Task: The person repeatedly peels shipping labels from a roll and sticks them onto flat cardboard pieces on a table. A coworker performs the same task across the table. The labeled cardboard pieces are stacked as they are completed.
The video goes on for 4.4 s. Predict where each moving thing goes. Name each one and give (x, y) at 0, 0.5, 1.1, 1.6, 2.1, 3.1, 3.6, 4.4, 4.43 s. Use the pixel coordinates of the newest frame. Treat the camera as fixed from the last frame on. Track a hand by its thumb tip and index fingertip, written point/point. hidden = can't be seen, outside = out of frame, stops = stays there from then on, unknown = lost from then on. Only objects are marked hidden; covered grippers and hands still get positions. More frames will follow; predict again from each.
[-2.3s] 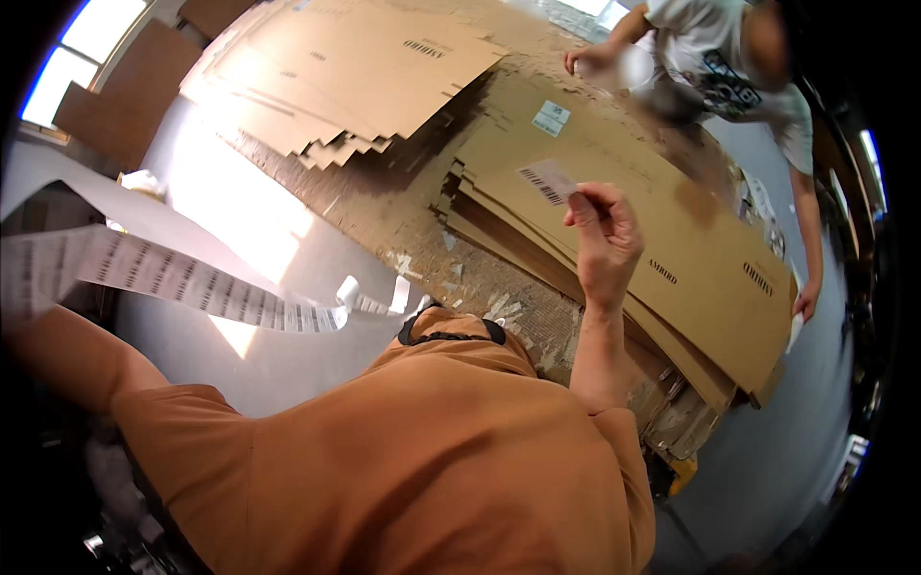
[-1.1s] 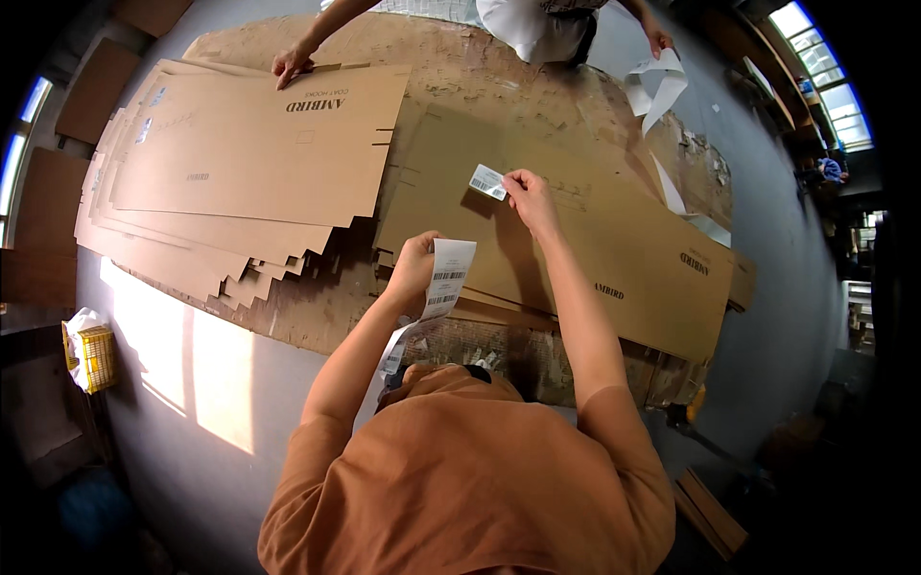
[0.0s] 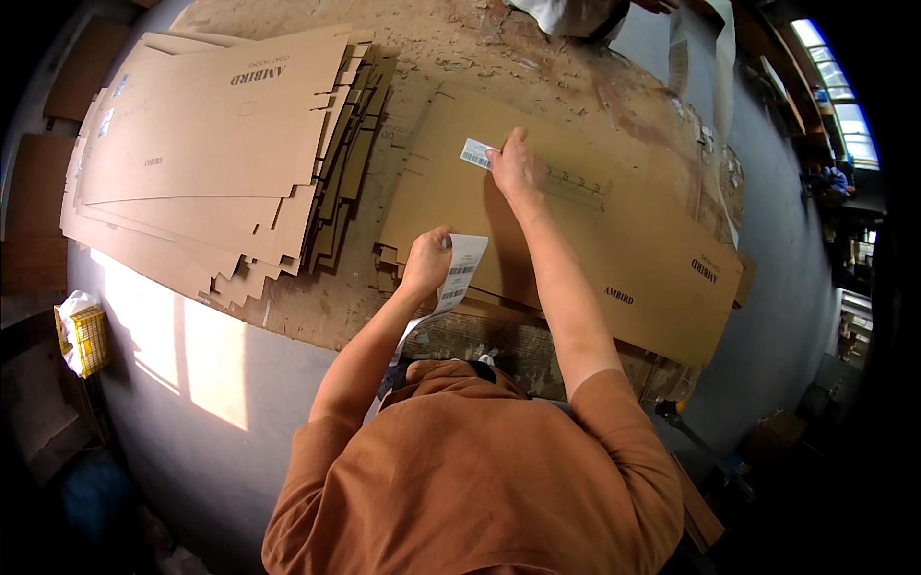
strip of barcode labels: (456, 277) (429, 305) (448, 321) (452, 306) (451, 287) (428, 293) (428, 297) (304, 314) (292, 312)
white barcode label: hidden (447, 252) (461, 290) (479, 279) (516, 246) (734, 346) (755, 342) (702, 310) (692, 291)
flat AMBIRD cardboard sheet: (568, 223) (568, 223) (568, 223) (568, 223) (568, 223) (612, 245) (622, 252) (402, 119) (349, 101)
left hand: (462, 247)/(457, 241) (449, 253)/(440, 243) (450, 289)/(459, 277) (456, 270)/(447, 266) (462, 242)/(456, 238) (437, 232)/(431, 231) (432, 246)/(436, 240) (207, 238)/(226, 232) (191, 244)/(208, 238)
right hand: (495, 151)/(513, 145) (466, 255)/(461, 238) (475, 297)/(476, 283) (506, 286)/(506, 281) (539, 248)/(535, 246) (700, 344)/(727, 349) (734, 349)/(753, 355) (665, 323)/(696, 310) (647, 307)/(683, 291)

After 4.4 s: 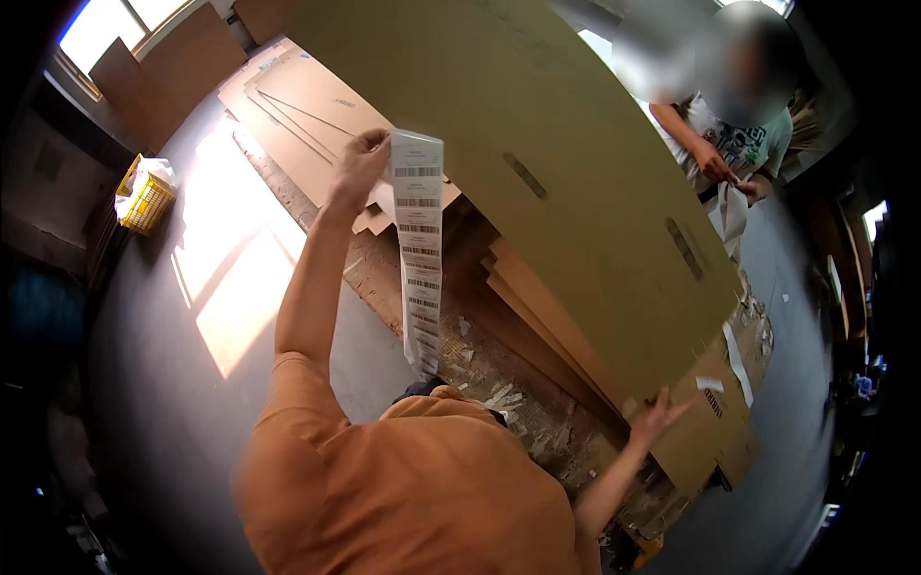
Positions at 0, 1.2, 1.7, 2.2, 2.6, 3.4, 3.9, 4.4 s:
strip of barcode labels: (419, 237) (487, 287) (493, 294) (487, 294) (489, 294) stops
white barcode label: (709, 384) (597, 261) (584, 249) (578, 244) stops
flat AMBIRD cardboard sheet: (532, 137) (392, 112) stops
left hand: (395, 141)/(403, 149) (484, 275)/(497, 272) (486, 280)/(499, 279) (481, 279)/(494, 278) (485, 280)/(493, 279) stops
right hand: (669, 388)/(701, 387) (610, 265)/(606, 268) (597, 251)/(595, 256) (590, 245)/(588, 251) stops

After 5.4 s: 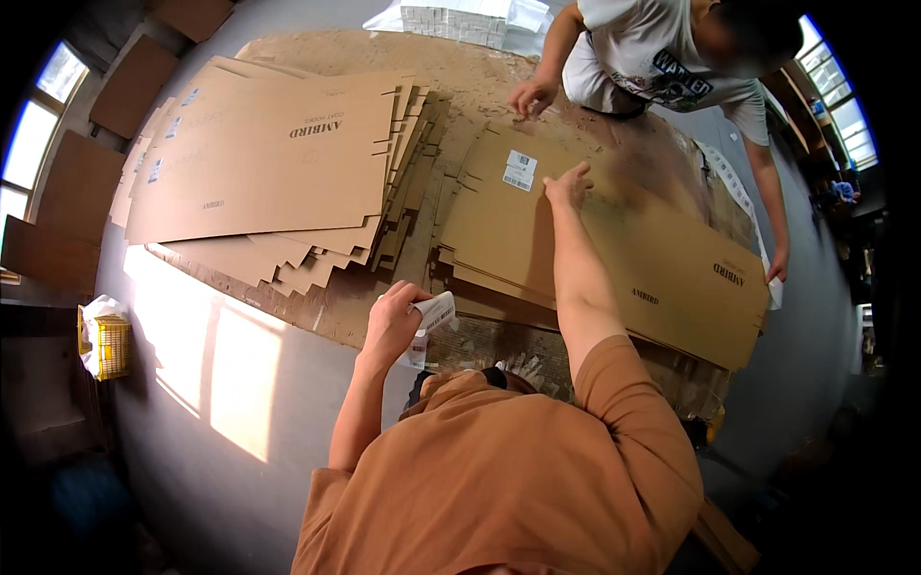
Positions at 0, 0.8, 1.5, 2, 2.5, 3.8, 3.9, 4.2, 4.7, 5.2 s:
strip of barcode labels: (430, 316) (495, 345) (499, 297) (498, 294) (496, 298) (404, 285) (409, 286) (471, 311) (525, 326) (409, 321)
white barcode label: hidden (520, 328) (551, 195) (515, 177) (516, 178) (516, 178) (516, 178) (512, 177) (552, 182) (300, 29)
flat AMBIRD cardboard sheet: hidden (596, 247) (596, 247) (596, 247) (596, 247) (616, 249) (616, 249) (635, 257) (651, 265) (480, 161)
left hand: (415, 306)/(425, 298) (503, 308)/(504, 291) (492, 259)/(488, 258) (489, 260)/(485, 258) (488, 259)/(482, 256) (379, 198)/(374, 183) (385, 204)/(382, 191) (477, 265)/(475, 243) (535, 291)/(543, 292) (354, 245)/(369, 244)
right hand: (547, 177)/(571, 172) (531, 320)/(524, 293) (556, 201)/(554, 203) (524, 181)/(527, 185) (543, 183)/(553, 184) (709, 362)/(721, 365) (711, 362)/(723, 365) (716, 351)/(724, 356) (771, 378)/(768, 374) (660, 334)/(661, 316)

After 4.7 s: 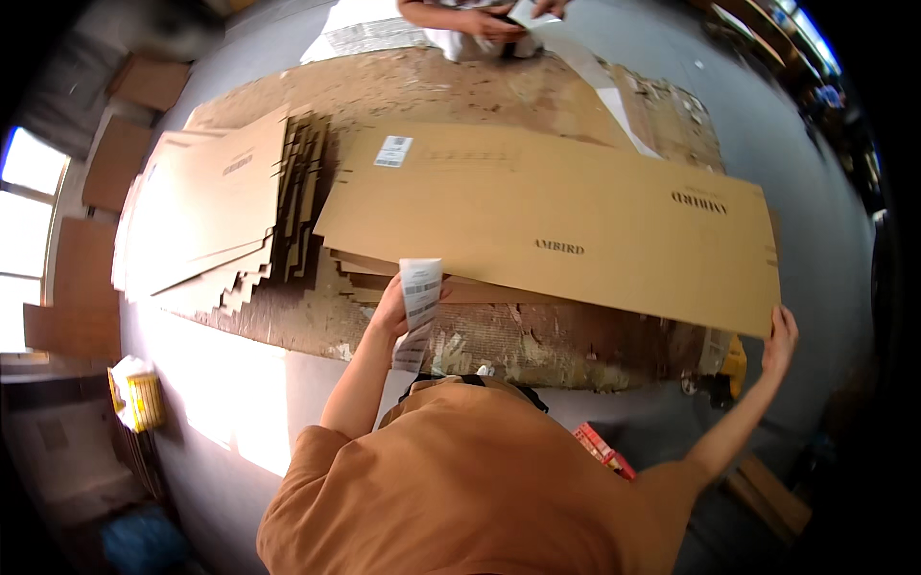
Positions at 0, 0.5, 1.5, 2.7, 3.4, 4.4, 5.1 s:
strip of barcode labels: (419, 305) (277, 319) (274, 316) (381, 271) (381, 271) (353, 343) (378, 296)
white barcode label: (389, 158) (166, 126) hidden hidden hidden hidden hidden
white barcode label: hidden hidden (267, 277) (391, 168) (380, 165) (226, 138) hidden
white barcode label: hidden hidden hidden hidden hidden (341, 311) (376, 211)
flat AMBIRD cardboard sheet: (547, 204) (318, 167) (186, 216) (186, 216) (186, 216) (186, 216) hidden
left hand: (420, 267)/(432, 267) (222, 269)/(233, 266) (249, 285)/(247, 265) (376, 240)/(378, 238) (376, 241)/(375, 241) (346, 296)/(340, 283) (366, 259)/(369, 257)
right hand: (776, 304)/(773, 300) (599, 281)/(599, 260) (268, 283)/(261, 252) (416, 162)/(420, 165) (407, 158)/(409, 151) (361, 298)/(354, 279) (401, 205)/(402, 205)

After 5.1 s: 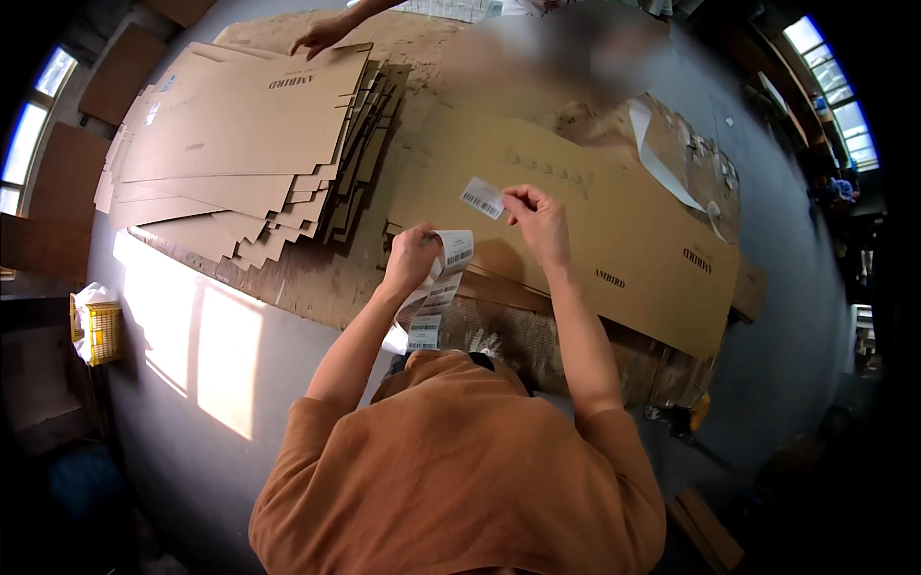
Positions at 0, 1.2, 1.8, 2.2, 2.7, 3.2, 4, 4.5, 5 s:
strip of barcode labels: (442, 280) (456, 273) (426, 275) (424, 278) (462, 314) (482, 299) (275, 343) (318, 279) (421, 262)
white barcode label: (484, 198) (478, 150) (478, 150) (472, 152) (482, 157) (489, 116) (144, 109) hidden hidden
white barcode label: hidden hidden hidden hidden hidden hidden hidden (303, 236) (462, 195)
flat AMBIRD cardboard sheet: (568, 223) (568, 223) (624, 245) (613, 239) (596, 236) (578, 219) (250, 132) (233, 131) (233, 131)
left hand: (441, 239)/(440, 236) (452, 227)/(446, 231) (427, 213)/(425, 220) (419, 217)/(422, 216) (472, 273)/(476, 270) (508, 219)/(508, 222) (220, 313)/(214, 301) (310, 226)/(303, 212) (440, 205)/(430, 208)
right hand: (504, 199)/(503, 199) (532, 175)/(540, 176) (694, 353)/(706, 354) (702, 336)/(710, 342) (748, 337)/(741, 342) (710, 390)/(704, 391) (382, 195)/(382, 196) (358, 215)/(353, 187) (491, 202)/(493, 200)

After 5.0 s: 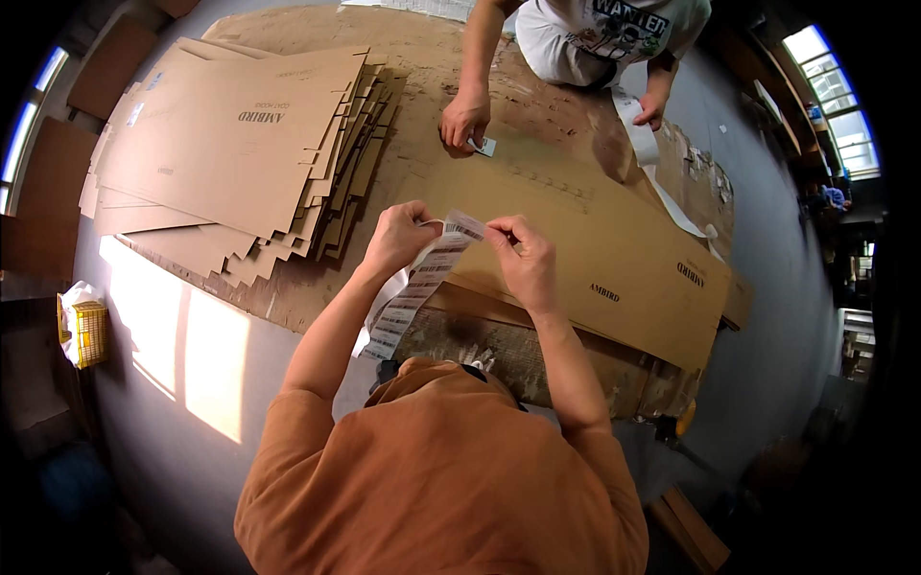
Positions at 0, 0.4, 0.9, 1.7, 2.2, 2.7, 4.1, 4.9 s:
strip of barcode labels: (417, 285) (434, 267) (437, 265) (417, 291) (415, 346) (427, 327) (440, 287) (428, 301)
white barcode label: (465, 226) (490, 176) (472, 163) (469, 159) (469, 159) (469, 159) hidden hidden
white barcode label: hidden hidden hidden (430, 256) (411, 319) (489, 315) (461, 164) (455, 160)
left hand: (437, 226)/(426, 228) (439, 228)/(427, 232) (440, 230)/(429, 233) (414, 247)/(409, 246) (413, 306)/(410, 299) (412, 299)/(421, 290) (436, 253)/(435, 251) (426, 253)/(428, 247)
right hand: (491, 229)/(493, 227) (507, 178)/(505, 183) (487, 161)/(490, 165) (448, 269)/(449, 240) (437, 314)/(432, 298) (513, 305)/(516, 298) (474, 165)/(485, 163) (596, 309)/(598, 309)

